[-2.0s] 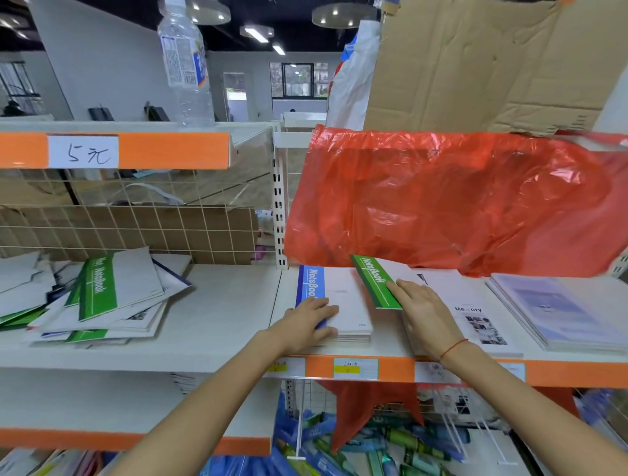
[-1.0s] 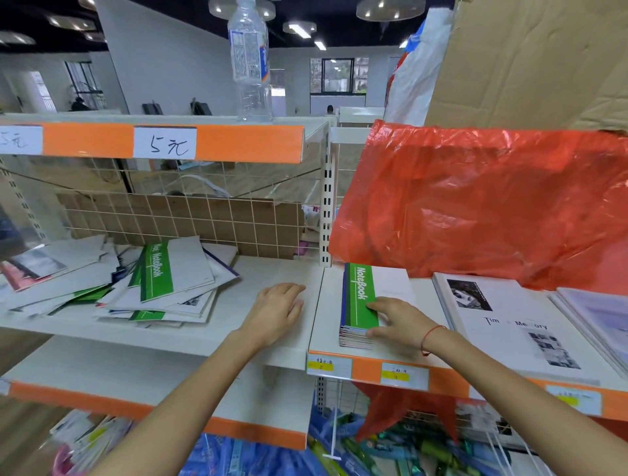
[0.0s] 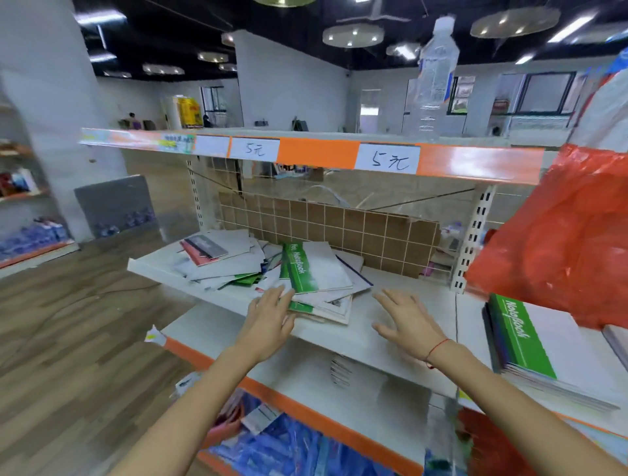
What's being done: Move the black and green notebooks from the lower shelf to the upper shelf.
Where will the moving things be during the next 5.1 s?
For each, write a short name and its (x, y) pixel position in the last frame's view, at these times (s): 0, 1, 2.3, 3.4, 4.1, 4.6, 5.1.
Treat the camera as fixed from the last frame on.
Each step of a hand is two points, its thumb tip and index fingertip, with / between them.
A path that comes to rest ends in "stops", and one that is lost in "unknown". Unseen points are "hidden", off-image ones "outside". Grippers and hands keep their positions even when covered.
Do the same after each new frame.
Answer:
green and white notebook: (317, 267) (317, 267) (308, 273) (368, 269) (549, 328) (549, 335) (557, 338)
black and white notebook: (220, 243) (220, 243) (218, 256) (277, 239) (412, 272) (419, 274) (439, 274)
left hand: (294, 313)/(292, 289) (218, 278)/(216, 257) (226, 277)/(221, 263) (254, 263)/(272, 239) (378, 315)/(407, 283) (382, 312)/(416, 282) (400, 308)/(434, 282)
right hand: (371, 317)/(372, 285) (291, 295)/(313, 265) (276, 292)/(298, 271) (391, 313)/(369, 275) (591, 396)/(555, 347) (525, 369)/(525, 338) (529, 374)/(529, 345)

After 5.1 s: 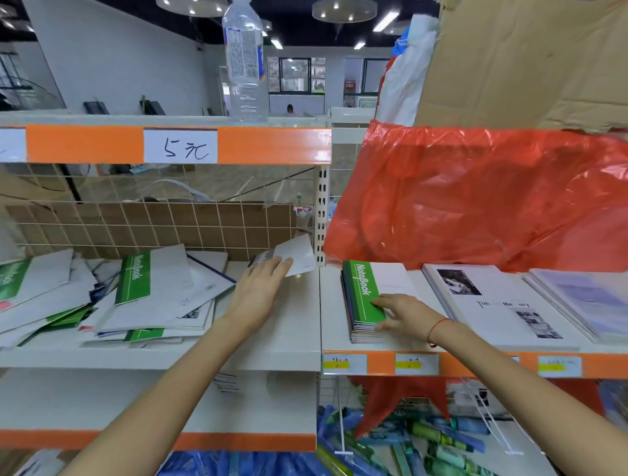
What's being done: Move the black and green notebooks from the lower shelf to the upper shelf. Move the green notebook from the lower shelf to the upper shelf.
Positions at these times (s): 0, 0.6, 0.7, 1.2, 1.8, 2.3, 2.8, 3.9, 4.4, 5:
green and white notebook: (383, 292) (393, 303) (393, 303) hidden hidden hidden hidden hidden hidden hidden
black and white notebook: (287, 258) (362, 252) (377, 265) (385, 291) stops
green and white notebook: (153, 274) (153, 274) (153, 274) (153, 274) (153, 274) (153, 274) (153, 274) (140, 278) (137, 290) (141, 299)
green and white notebook: (31, 278) (31, 278) (31, 278) (31, 278) (31, 278) (31, 278) (31, 278) (26, 276) (35, 294) (35, 302)
left hand: (257, 301)/(284, 267) (341, 279)/(366, 253) (350, 297)/(376, 278) (397, 321)/(391, 301) (394, 319)/(385, 295) (194, 315)/(189, 292) outside (46, 296)/(22, 268) (15, 328)/(21, 294) outside/(21, 300)
right hand: (371, 326)/(370, 300) (435, 289)/(437, 272) (454, 292)/(456, 275) (462, 299)/(467, 282) (448, 303)/(449, 284) (273, 297)/(274, 275) (121, 313)/(134, 279) (79, 321)/(135, 294) (90, 330)/(132, 313) (145, 348)/(133, 321)

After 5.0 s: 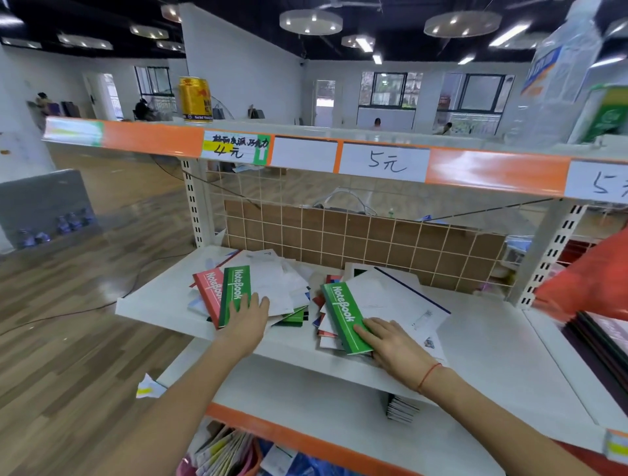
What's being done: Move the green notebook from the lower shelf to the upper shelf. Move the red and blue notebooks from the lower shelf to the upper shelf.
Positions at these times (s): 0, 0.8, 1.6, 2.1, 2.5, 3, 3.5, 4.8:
green and white notebook: (361, 312) (608, 311) outside outside outside hidden hidden hidden
green and white notebook: (255, 292) (447, 270) outside outside outside outside outside hidden
left hand: (250, 322)/(262, 292) (397, 311)/(430, 277) (565, 363)/(590, 323) (600, 343)/(621, 321) outside outside outside (244, 377)/(248, 347)
right hand: (376, 366)/(363, 335) outside/(610, 319) outside outside outside outside outside (393, 343)/(389, 313)

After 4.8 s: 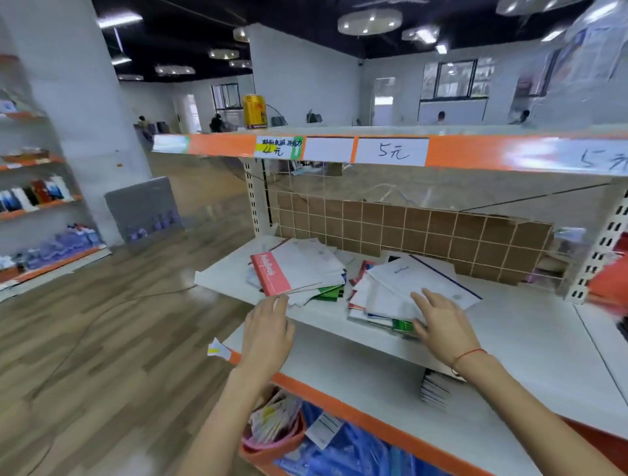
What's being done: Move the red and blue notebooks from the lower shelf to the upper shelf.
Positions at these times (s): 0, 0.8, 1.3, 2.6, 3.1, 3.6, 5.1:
red and white notebook: (287, 268) (284, 267) (284, 269) (304, 270) (306, 270) (307, 270) (406, 285)
blue and white notebook: (424, 286) (419, 282) (414, 282) (381, 252) (398, 281) (388, 280) (563, 337)
left hand: (283, 329)/(287, 307) (309, 289)/(298, 265) (306, 282)/(299, 270) (318, 282)/(314, 279) (318, 286)/(312, 280) (305, 287)/(316, 272) (375, 322)/(407, 291)
right hand: (412, 315)/(411, 290) (400, 294)/(416, 284) (399, 292)/(392, 267) (413, 244)/(410, 227) (426, 242)/(427, 237) (423, 304)/(426, 296) (601, 384)/(556, 342)

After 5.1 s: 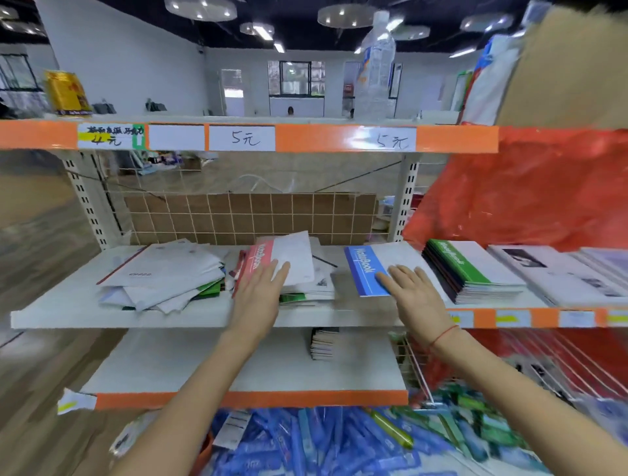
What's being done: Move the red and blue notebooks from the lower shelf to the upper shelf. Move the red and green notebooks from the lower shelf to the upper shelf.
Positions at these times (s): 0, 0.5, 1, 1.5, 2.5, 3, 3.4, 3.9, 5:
red and white notebook: (280, 261) (375, 244) (395, 241) (395, 238) (468, 260) stops
blue and white notebook: (388, 269) (480, 249) (473, 263) (479, 262) (502, 282) hidden hidden hidden hidden
left hand: (258, 301)/(280, 265) (366, 277)/(385, 245) (393, 280)/(406, 250) (394, 276)/(405, 247) (469, 295)/(472, 278) (495, 282)/(483, 267) (449, 263)/(441, 247) (276, 304)/(270, 307) (189, 285)/(166, 258)
right hand: (409, 292)/(384, 273) (510, 279)/(482, 254) (490, 285)/(471, 269) (501, 281)/(467, 264) (546, 261)/(537, 254) (539, 265)/(535, 266) (493, 268)/(484, 265) (360, 280)/(355, 269) (265, 303)/(270, 269)

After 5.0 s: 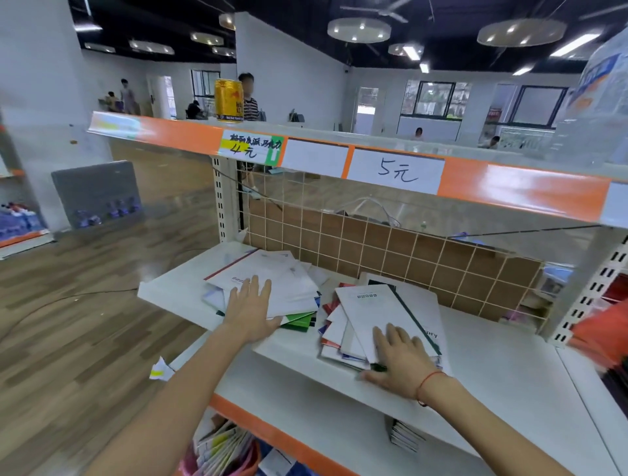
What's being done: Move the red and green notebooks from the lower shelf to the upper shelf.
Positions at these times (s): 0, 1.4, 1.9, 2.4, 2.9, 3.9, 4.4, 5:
green and white notebook: (385, 319) (389, 326) (387, 328) (387, 327) (382, 325) (450, 348) (617, 422) outside
red and white notebook: (257, 277) (254, 255) (266, 271) (279, 308) (274, 302) (312, 302) (408, 327) (565, 349)
left hand: (282, 312)/(268, 275) (252, 235)/(270, 210) (287, 241)/(301, 211) (285, 284)/(289, 271) (302, 344)/(297, 293) (301, 336)/(321, 320) (381, 398)/(431, 361) (597, 425)/outside
right hand: (358, 368)/(372, 323) (434, 336)/(437, 314) (404, 357)/(396, 330) (397, 352)/(386, 332) (363, 369)/(370, 318) (468, 408)/(448, 366) outside/(627, 444) outside

